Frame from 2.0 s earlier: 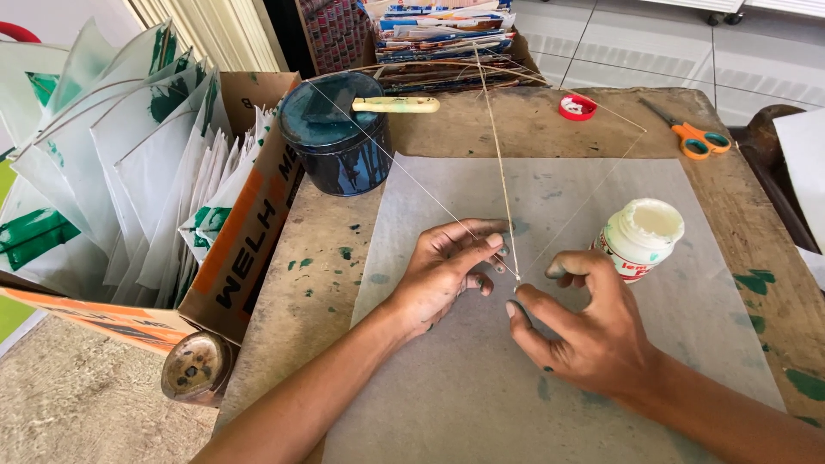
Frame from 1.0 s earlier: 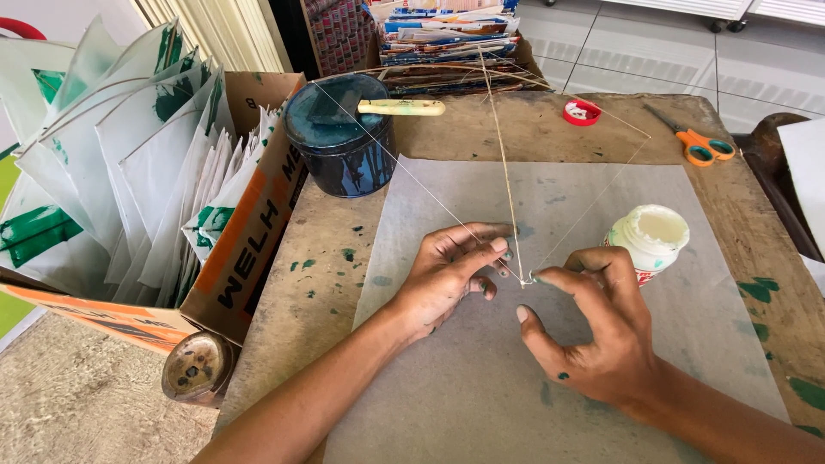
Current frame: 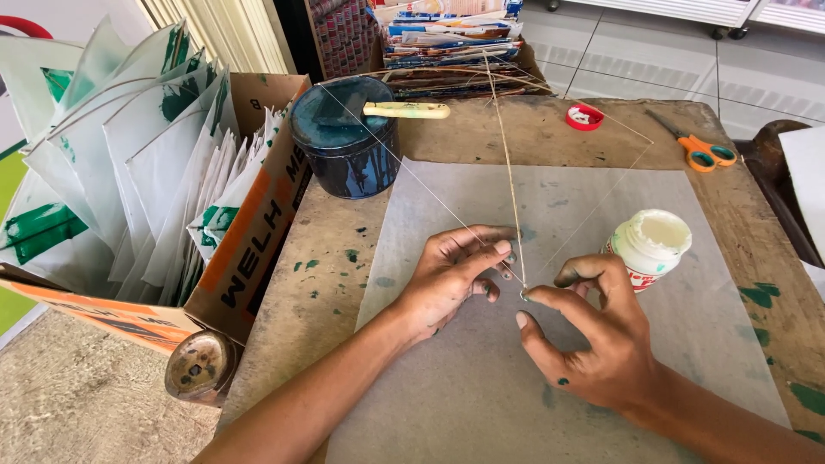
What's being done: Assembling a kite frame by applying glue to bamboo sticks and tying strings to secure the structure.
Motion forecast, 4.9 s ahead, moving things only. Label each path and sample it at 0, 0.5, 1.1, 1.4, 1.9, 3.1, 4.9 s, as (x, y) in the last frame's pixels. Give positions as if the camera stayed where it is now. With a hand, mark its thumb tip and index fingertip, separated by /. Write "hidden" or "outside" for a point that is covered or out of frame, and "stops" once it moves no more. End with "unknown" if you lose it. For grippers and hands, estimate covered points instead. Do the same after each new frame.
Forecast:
bamboo kite frame with string: (507, 164) (507, 163) (507, 162) (511, 161) (516, 160) (521, 163) (483, 184)
left hand: (509, 250)/(519, 240) (507, 250)/(516, 239) (508, 250)/(519, 239) (509, 251)/(519, 236) (511, 252)/(522, 239) (524, 286)/(524, 276) (606, 45)/(574, 38)
right hand: (529, 309)/(532, 294) (516, 304)/(526, 238) (529, 297)/(547, 242) (536, 308)/(581, 279) (534, 301)/(567, 279) (538, 297)/(573, 280) unknown

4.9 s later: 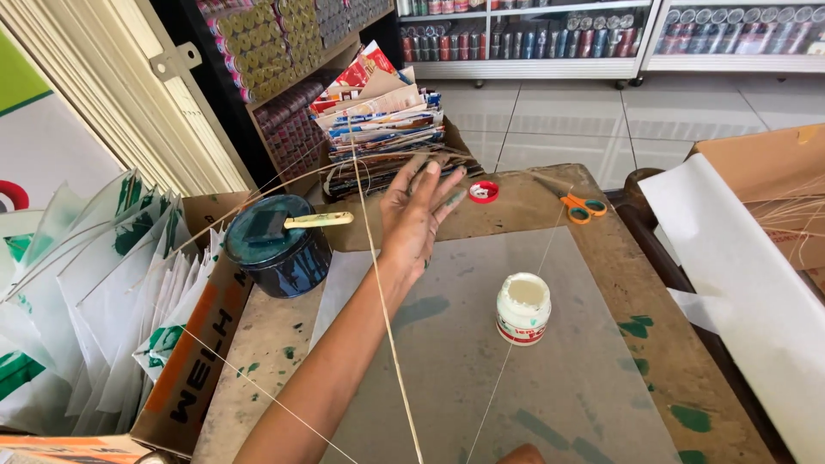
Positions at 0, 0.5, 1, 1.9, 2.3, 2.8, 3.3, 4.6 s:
bamboo kite frame with string: (378, 277) (373, 279) (358, 284) (308, 317) (286, 353) (335, 377) (328, 395) (319, 395)
left hand: (438, 166)/(429, 154) (412, 160)/(419, 158) (410, 167)/(401, 175) (381, 206)/(372, 215) (407, 249)/(400, 238) (455, 284)/(450, 291) (451, 297)/(444, 304) (440, 312)/(434, 295)

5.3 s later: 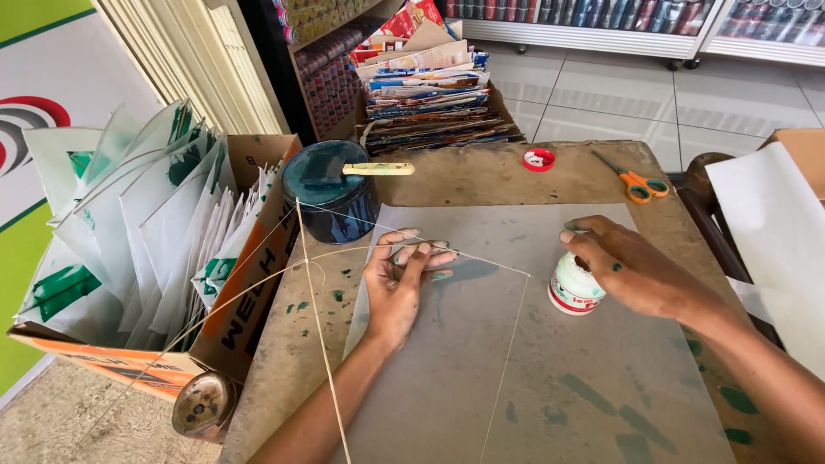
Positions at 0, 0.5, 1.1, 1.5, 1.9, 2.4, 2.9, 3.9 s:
bamboo kite frame with string: (320, 333) (302, 330) (278, 333) (278, 333) (277, 331) (273, 330) (267, 329) (264, 330)
left hand: (424, 246)/(416, 238) (407, 243)/(401, 239) (382, 243)/(376, 229) (382, 244)/(376, 229) (382, 243)/(376, 228) (378, 244)/(370, 228) (372, 240)/(362, 223) (369, 238)/(359, 223)
right hand: (567, 233)/(565, 242) (574, 251)/(559, 228) (493, 282)/(476, 257) (489, 284)/(476, 259) (493, 288)/(476, 261) (494, 292)/(477, 260) (498, 295)/(486, 260) (496, 292)/(472, 261)

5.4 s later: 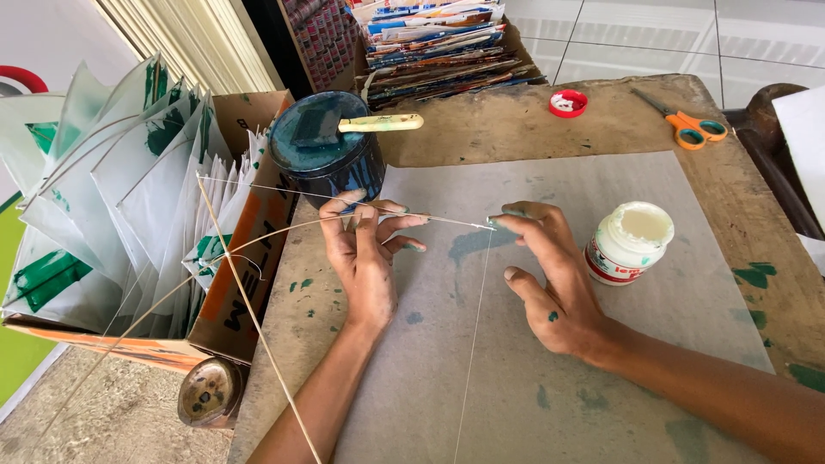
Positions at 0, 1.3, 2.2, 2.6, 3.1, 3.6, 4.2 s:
bamboo kite frame with string: (255, 325) (252, 323) (298, 321) (348, 315) (452, 300) (520, 287) (534, 274)
left hand: (367, 210)/(355, 194) (361, 208)/(350, 193) (416, 216)/(415, 200) (507, 211)/(496, 209) (615, 207)/(611, 194) (474, 193)/(486, 177) (480, 179)/(506, 165)
right hand: (511, 273)/(489, 221) (516, 267)/(501, 224) (504, 250)/(509, 198) (552, 250)/(542, 143) (666, 228)/(653, 136) (758, 222)/(760, 123) (649, 191)/(626, 117)

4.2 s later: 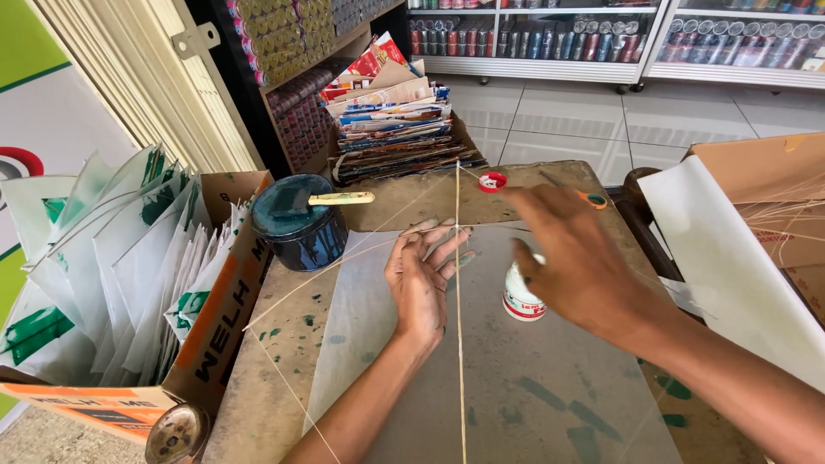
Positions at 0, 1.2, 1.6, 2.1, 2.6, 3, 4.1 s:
bamboo kite frame with string: (460, 309) (551, 328) (570, 327) (572, 324) (563, 322) (552, 339) (552, 346)
left hand: (416, 238)/(435, 228) (429, 244)/(432, 236) (419, 250)/(416, 243) (425, 246)/(429, 241) (421, 246)/(424, 243) (415, 248)/(417, 248) (429, 246)/(430, 245)
right hand: (520, 243)/(496, 197) (566, 238)/(540, 190) (587, 242)/(561, 189) (573, 245)/(556, 198) (544, 240)/(527, 202) (566, 235)/(539, 221) (577, 267)/(540, 256)

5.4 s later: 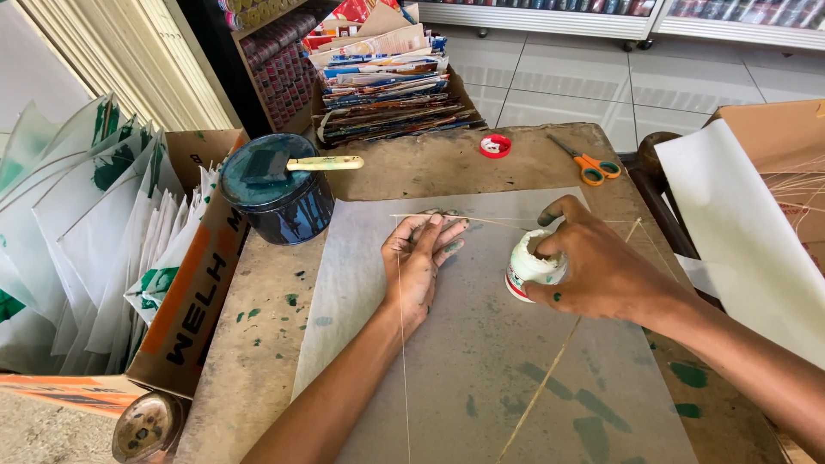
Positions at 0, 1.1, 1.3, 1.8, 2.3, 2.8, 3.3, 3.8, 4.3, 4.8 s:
white glue jar with red label: (532, 267) (509, 270) stops
left hand: (439, 215)/(442, 219) (434, 216)/(437, 220) (433, 216)/(438, 220) (431, 221)/(436, 219) (385, 219)/(431, 214) (387, 214)/(411, 223) (385, 215)/(392, 214) (382, 218)/(385, 217) stops
right hand: (523, 293)/(538, 277) (494, 304)/(503, 278) (491, 305)/(506, 283) (492, 304)/(510, 281) (496, 303)/(519, 265) (480, 227)/(463, 203) (430, 227)/(411, 204) (433, 225)/(410, 192) (436, 226)/(410, 199) (423, 225)/(401, 201)

